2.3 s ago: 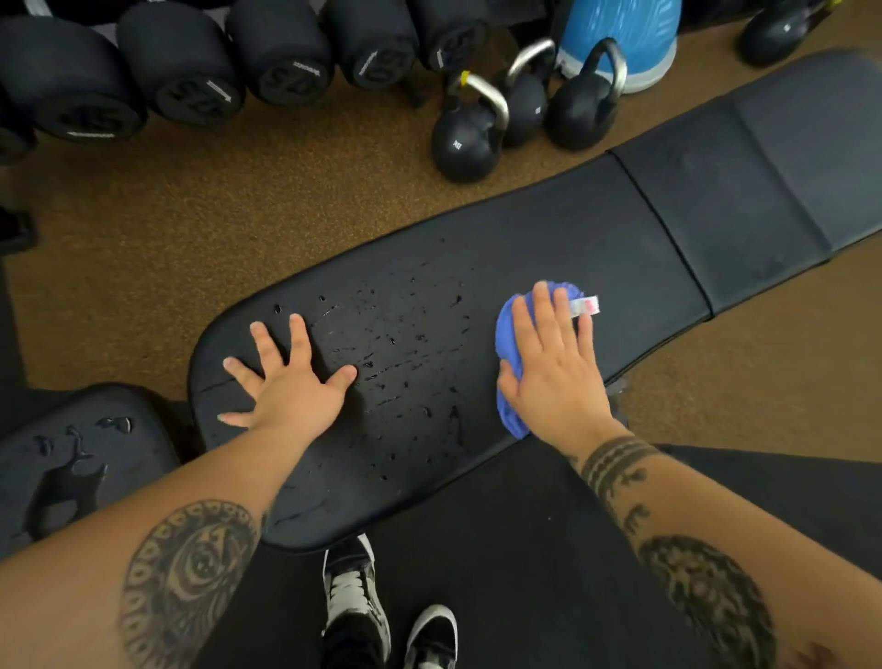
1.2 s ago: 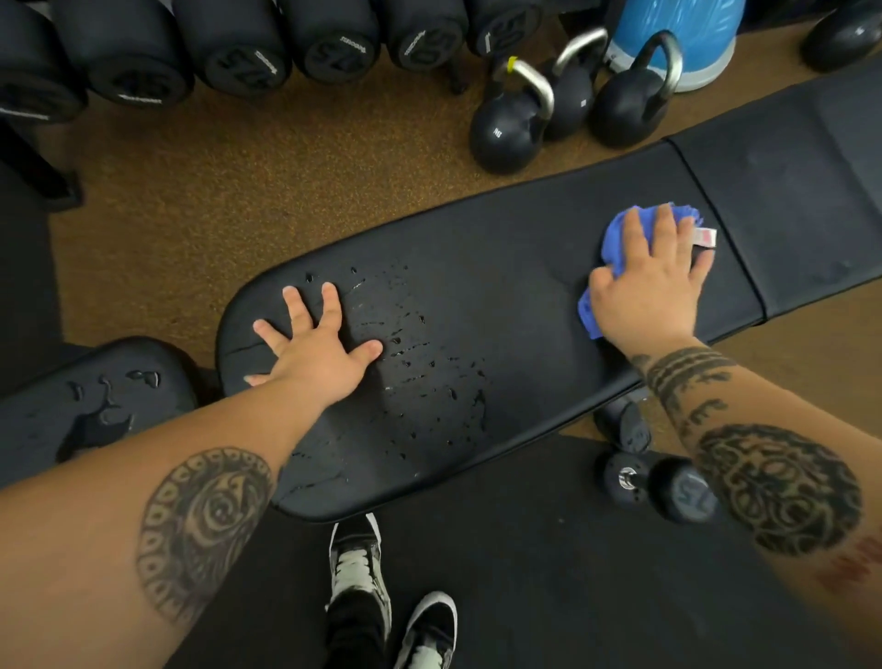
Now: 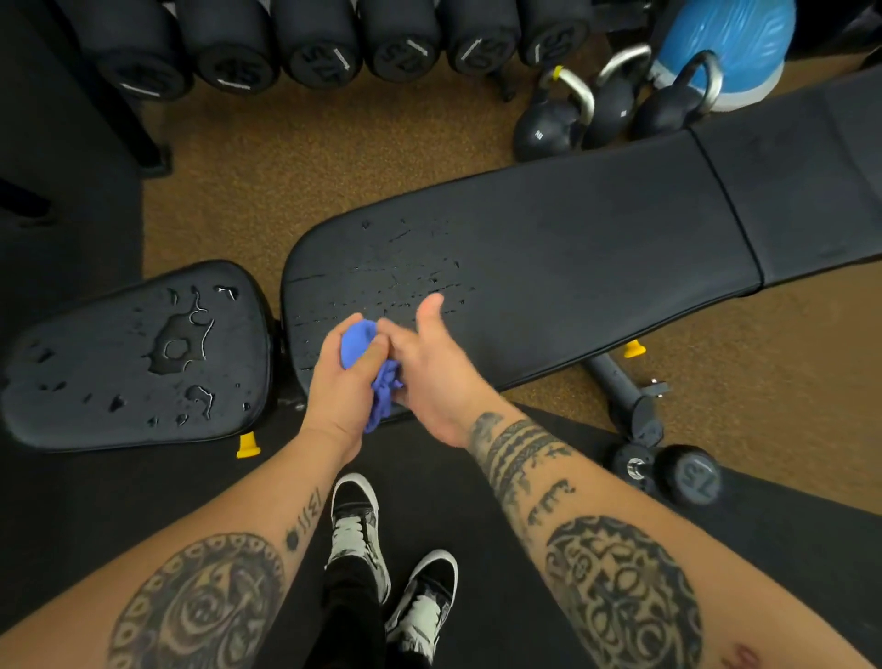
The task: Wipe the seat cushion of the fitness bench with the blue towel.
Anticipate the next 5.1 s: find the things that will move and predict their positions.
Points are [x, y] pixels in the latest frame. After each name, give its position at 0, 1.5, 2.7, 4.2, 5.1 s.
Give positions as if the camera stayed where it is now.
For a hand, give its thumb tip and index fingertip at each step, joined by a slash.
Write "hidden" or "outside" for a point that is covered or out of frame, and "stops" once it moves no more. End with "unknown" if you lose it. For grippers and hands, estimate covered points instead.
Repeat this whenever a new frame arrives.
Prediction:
blue towel: [371, 370] [468, 184] [289, 261] [370, 380] [412, 292]
left hand: [380, 333]/[368, 318] [497, 203]/[490, 181] [314, 268]/[292, 246] [257, 380]/[258, 331] [274, 395]/[293, 304]
right hand: [411, 298]/[357, 333] [524, 279]/[568, 244] [433, 299]/[461, 252] [341, 416]/[347, 371] [413, 325]/[407, 281]

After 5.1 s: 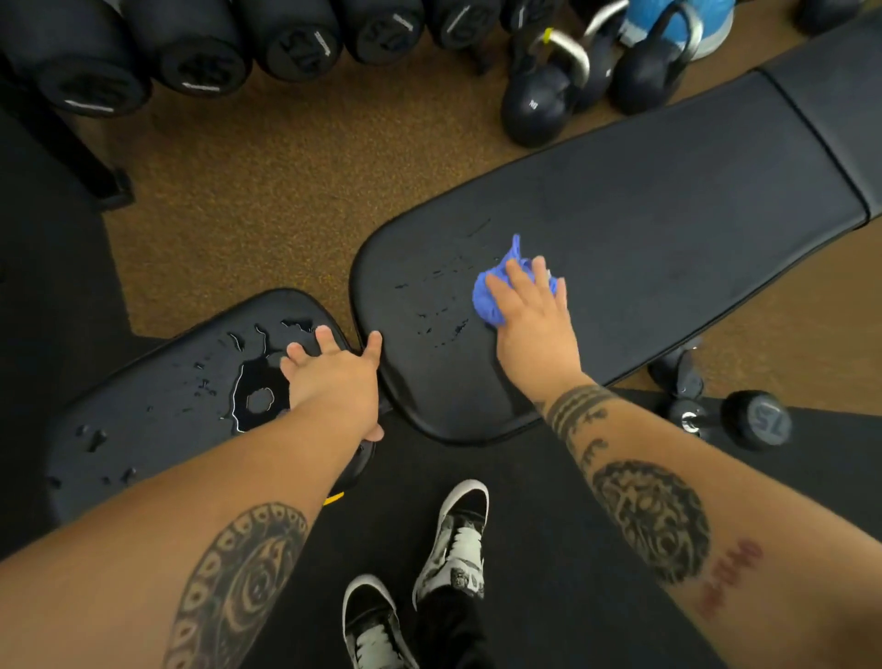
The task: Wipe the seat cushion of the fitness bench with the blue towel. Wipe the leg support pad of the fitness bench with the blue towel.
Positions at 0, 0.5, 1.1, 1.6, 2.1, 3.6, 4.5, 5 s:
blue towel: [510, 288] [489, 312] [497, 253] [483, 266] [489, 265] [314, 354] [386, 263] [366, 328]
left hand: [380, 431]/[373, 326] [380, 432]/[369, 331] [402, 351]/[375, 276] [400, 350]/[373, 275] [411, 342]/[382, 277] [136, 478]/[62, 427] [142, 448]/[113, 361] [141, 445]/[138, 365]
right hand: [518, 324]/[501, 277] [496, 349]/[476, 303] [489, 288]/[489, 237] [494, 301]/[472, 255] [504, 300]/[473, 261] [302, 384]/[316, 328] [389, 260]/[384, 221] [398, 351]/[356, 325]

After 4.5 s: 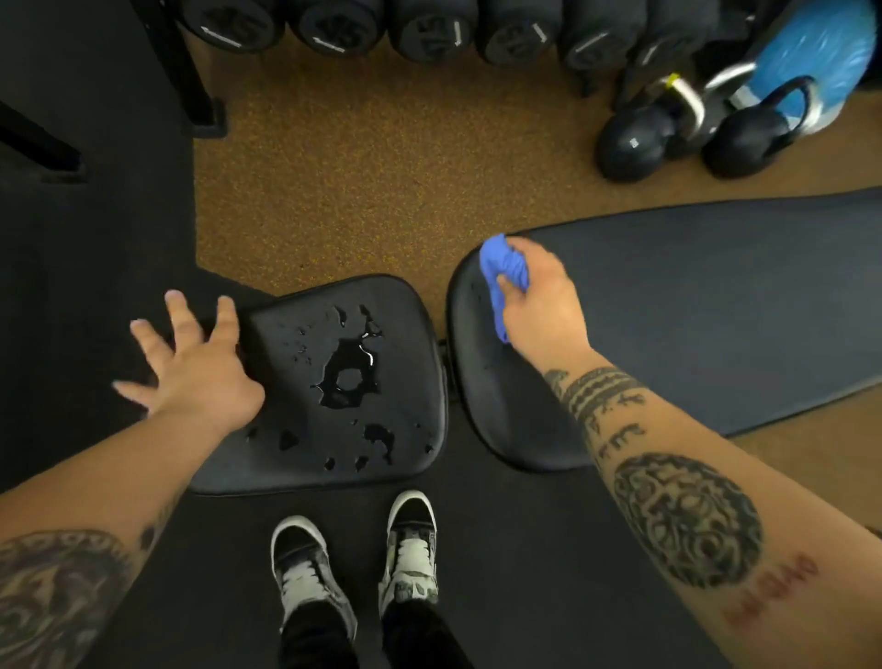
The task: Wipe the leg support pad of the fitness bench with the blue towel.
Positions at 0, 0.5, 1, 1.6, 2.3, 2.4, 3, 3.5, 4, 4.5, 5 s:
blue towel: [504, 281] [458, 333] [434, 327] [308, 278] [407, 297] [422, 329] [401, 482] [414, 418] [397, 436] [391, 399] [316, 343]
left hand: [233, 395]/[223, 305] [229, 390]/[239, 312] [234, 377]/[218, 312] [225, 360]/[158, 310] [217, 334]/[184, 302] [241, 340]/[216, 294] [238, 363]/[226, 321] [268, 411]/[241, 359] [247, 419]/[243, 357] [242, 395]/[229, 336] [241, 393]/[229, 336]
right hand: [510, 280]/[513, 241] [483, 363]/[449, 328] [432, 344]/[436, 309] [297, 281]/[303, 294] [401, 308]/[417, 280] [419, 355]/[432, 311] [402, 474]/[390, 479] [389, 436]/[420, 397] [404, 483]/[389, 423] [383, 433]/[402, 374] [303, 381]/[304, 336]

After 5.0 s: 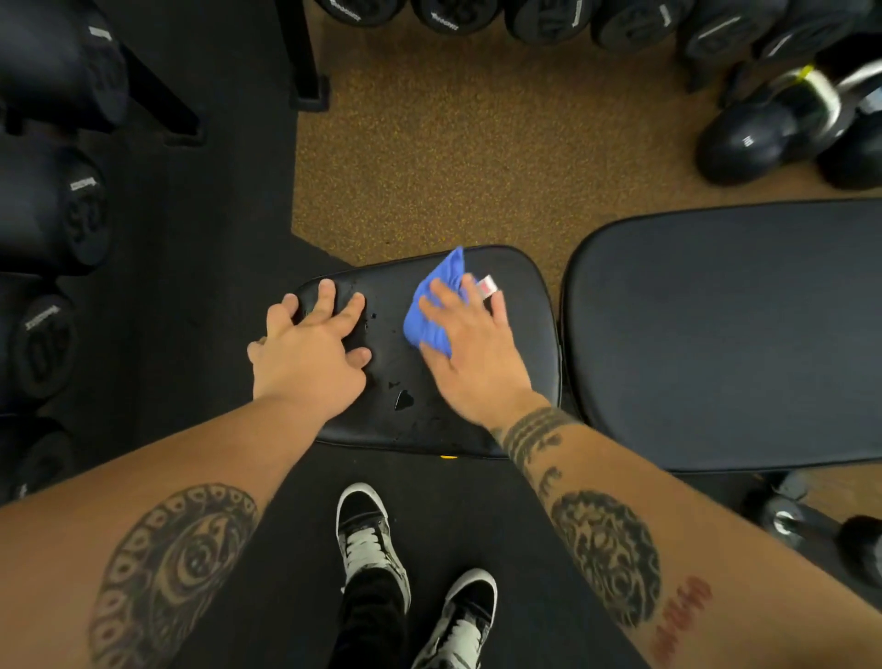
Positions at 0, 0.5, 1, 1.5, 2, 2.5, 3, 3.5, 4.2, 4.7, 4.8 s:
blue towel: [441, 306] [482, 279] [379, 404] [415, 370] [518, 369] [356, 399] [327, 340] [498, 286] [496, 308] [534, 328] [527, 310]
left hand: [364, 347]/[357, 291] [362, 347]/[357, 293] [339, 337]/[370, 338] [424, 359]/[419, 323] [564, 398]/[539, 347] [376, 398]/[350, 360] [351, 326]/[316, 292] [515, 284]/[509, 261] [369, 344]/[353, 297] [362, 336]/[357, 290] [331, 318]/[327, 272]
right hand: [428, 341]/[427, 299] [448, 306]/[471, 263] [390, 374]/[391, 370] [548, 406]/[563, 370] [564, 440]/[558, 400] [543, 418]/[563, 376] [511, 397]/[552, 353] [533, 312]/[543, 289] [459, 353]/[466, 314] [504, 355]/[517, 311] [489, 327]/[511, 286]

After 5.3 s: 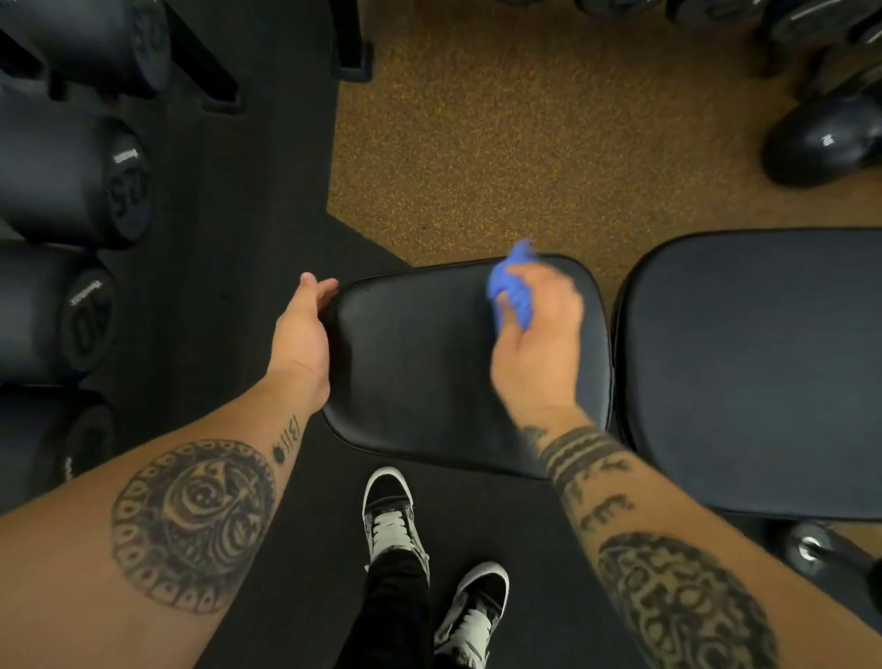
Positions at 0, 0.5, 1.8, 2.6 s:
blue towel: [514, 288] [358, 268] [727, 526] outside
left hand: [311, 272]/[348, 283] [231, 285]/[266, 299] [730, 505]/[717, 463] outside
right hand: [516, 301]/[511, 278] [315, 284]/[331, 276] [800, 492]/[730, 468] outside

